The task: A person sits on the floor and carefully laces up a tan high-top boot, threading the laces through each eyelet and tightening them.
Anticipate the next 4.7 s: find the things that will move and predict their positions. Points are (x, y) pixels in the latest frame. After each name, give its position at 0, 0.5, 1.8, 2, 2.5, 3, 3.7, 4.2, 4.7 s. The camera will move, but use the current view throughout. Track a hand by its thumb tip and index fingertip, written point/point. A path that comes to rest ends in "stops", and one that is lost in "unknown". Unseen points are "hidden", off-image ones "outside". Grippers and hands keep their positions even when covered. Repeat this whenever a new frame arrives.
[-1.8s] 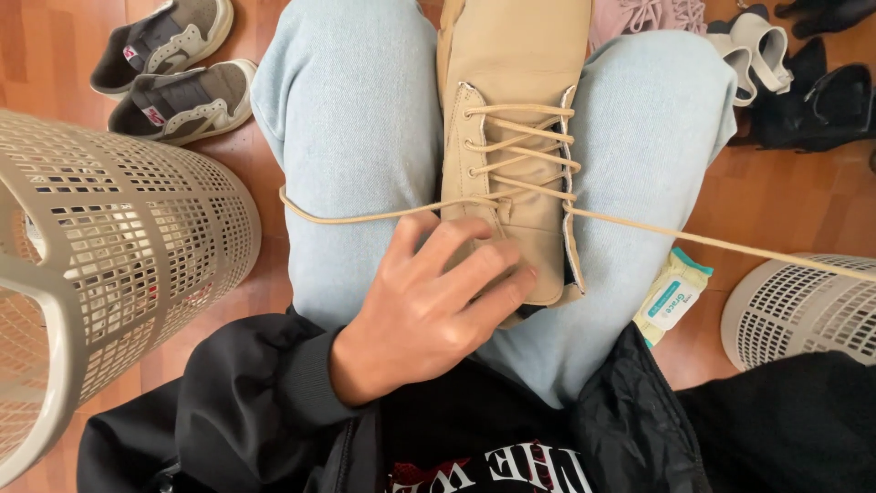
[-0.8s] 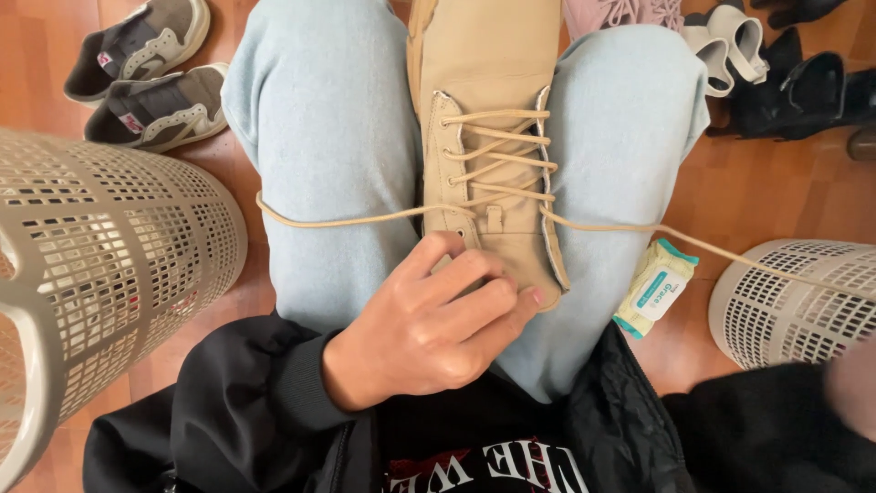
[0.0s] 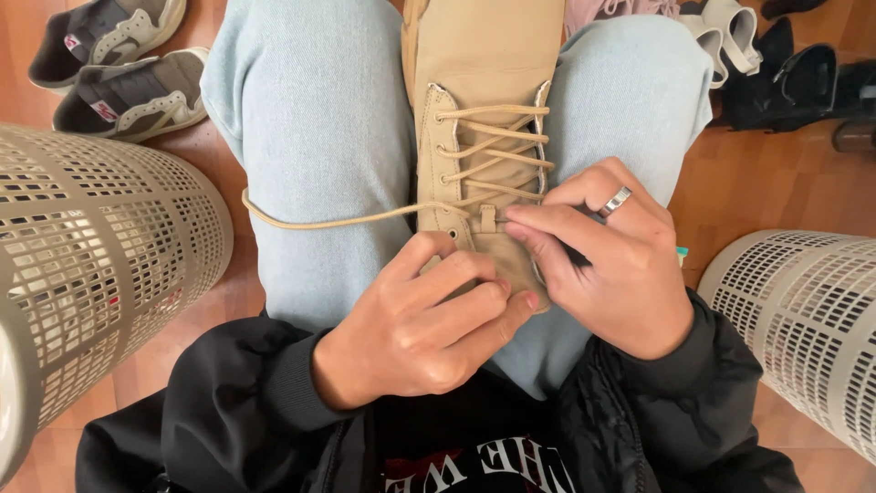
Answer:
tan high-top boot: (485, 142) (488, 145) (486, 142) (485, 142) (487, 141) (476, 119) (486, 114) (476, 114) (484, 117)
tan shoelace: (498, 188) (500, 188) (498, 186) (496, 186) (495, 185) (471, 168) (468, 164) (456, 160) (474, 134)
left hand: (526, 289)/(528, 293) (523, 294)/(524, 295) (521, 292)/(520, 296) (521, 291)/(517, 296) (525, 290)/(523, 292) (532, 304)/(529, 304) (517, 308)/(506, 322) (507, 298)/(511, 303) (464, 288)/(404, 226)
right hand: (517, 225)/(509, 215) (541, 232)/(541, 220) (524, 217)/(522, 212) (517, 220)/(514, 214) (509, 225)/(502, 205) (493, 226)/(502, 220) (498, 219)/(495, 206) (472, 220)/(480, 220) (469, 242)/(465, 250)

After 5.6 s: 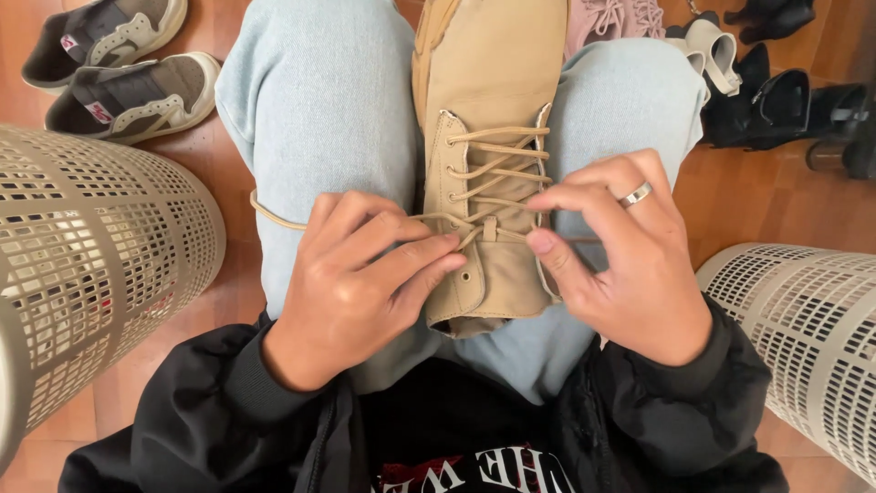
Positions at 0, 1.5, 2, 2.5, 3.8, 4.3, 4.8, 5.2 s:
right hand: (529, 231)/(536, 209) (539, 229)/(541, 211) (491, 316)/(510, 251) (517, 264)/(516, 258) (502, 263)/(517, 260) (505, 265)/(517, 259) (503, 263)/(516, 259) (503, 262)/(515, 272)

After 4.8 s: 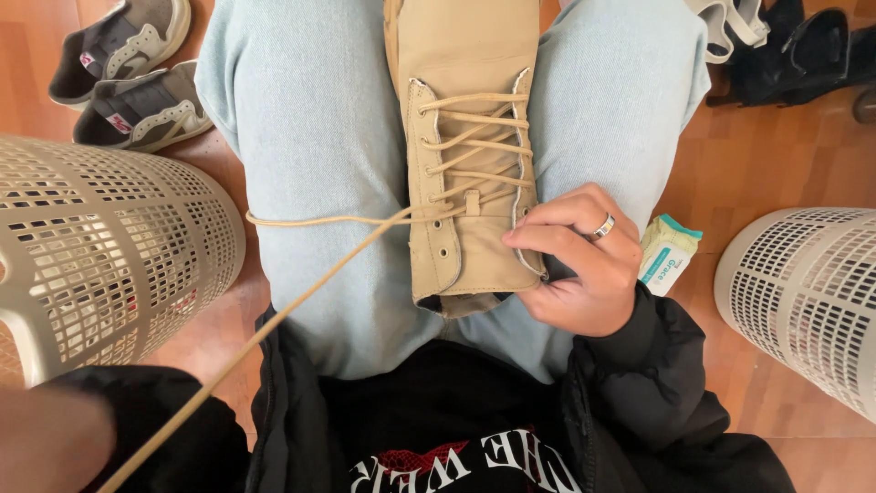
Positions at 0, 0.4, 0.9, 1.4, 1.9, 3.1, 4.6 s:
right hand: (495, 244)/(505, 238) (495, 242)/(506, 252) (503, 241)/(510, 255) (501, 242)/(507, 254) (509, 242)/(507, 255) (508, 241)/(508, 253) (494, 216)/(489, 206)

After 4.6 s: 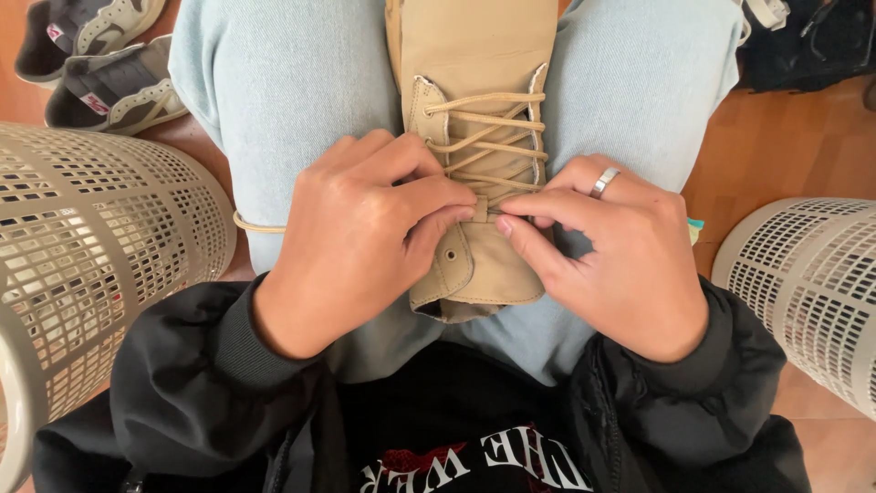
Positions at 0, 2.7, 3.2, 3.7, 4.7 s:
tan high-top boot: (476, 138) (471, 116) (478, 130) (469, 135) (469, 135)
tan shoelace: (489, 179) (533, 210) (553, 242) (526, 213) (486, 210)
left hand: (456, 202)/(463, 202) (538, 221)/(537, 214) (544, 267)/(529, 270) (520, 235)/(520, 238) (463, 315)/(494, 296)
right hand: (511, 220)/(506, 209) outside/(871, 273) (695, 201)/(722, 204) (586, 241)/(590, 226) (690, 185)/(695, 181)

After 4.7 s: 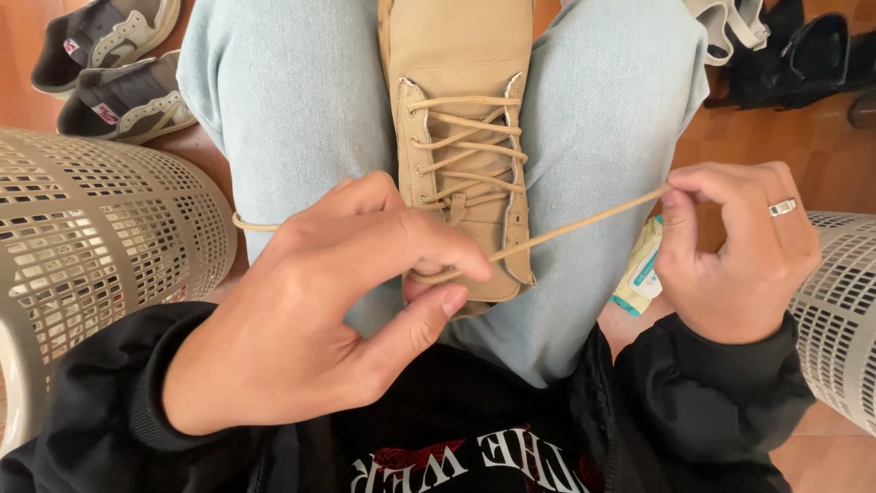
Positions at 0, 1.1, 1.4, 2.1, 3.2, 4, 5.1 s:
tan shoelace: (479, 205) (472, 190) (483, 194) (503, 175) (477, 187) (473, 185) (483, 197)
left hand: (456, 300)/(485, 279) (468, 235)/(443, 234) (495, 238)/(490, 220) (517, 210)/(513, 202) outside (390, 216)/(378, 198) (367, 282)/(385, 267)
right hand: (676, 185)/(680, 181) (531, 213)/(539, 212) (532, 212)/(540, 208) (535, 214)/(542, 214) (525, 225)/(536, 226) (491, 250)/(488, 248) (734, 240)/(705, 265)

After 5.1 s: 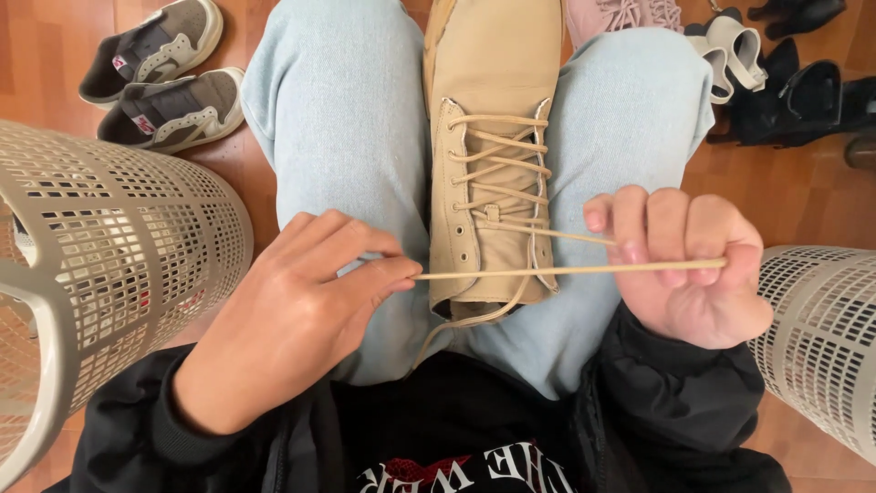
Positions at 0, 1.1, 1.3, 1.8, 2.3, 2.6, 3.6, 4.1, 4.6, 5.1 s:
tan shoelace: (502, 212) (499, 200) (499, 206) (494, 211) (487, 202) (485, 200) (497, 215) (506, 213) (518, 211) (534, 208)
left hand: (391, 286)/(409, 272) (433, 221)/(434, 216) (440, 227)/(441, 222) (438, 231)/(441, 223) (438, 233)/(437, 223) (436, 231)/(434, 223) (442, 231)/(446, 228) (451, 257)/(460, 248) (522, 263)/(531, 220) (533, 215)/(514, 222)
right hand: (726, 259)/(701, 282) (651, 202)/(651, 184) (639, 209)/(675, 184) (568, 257)/(569, 261) (483, 244)/(475, 230) (467, 253)/(463, 230) (700, 287)/(713, 274) unknown

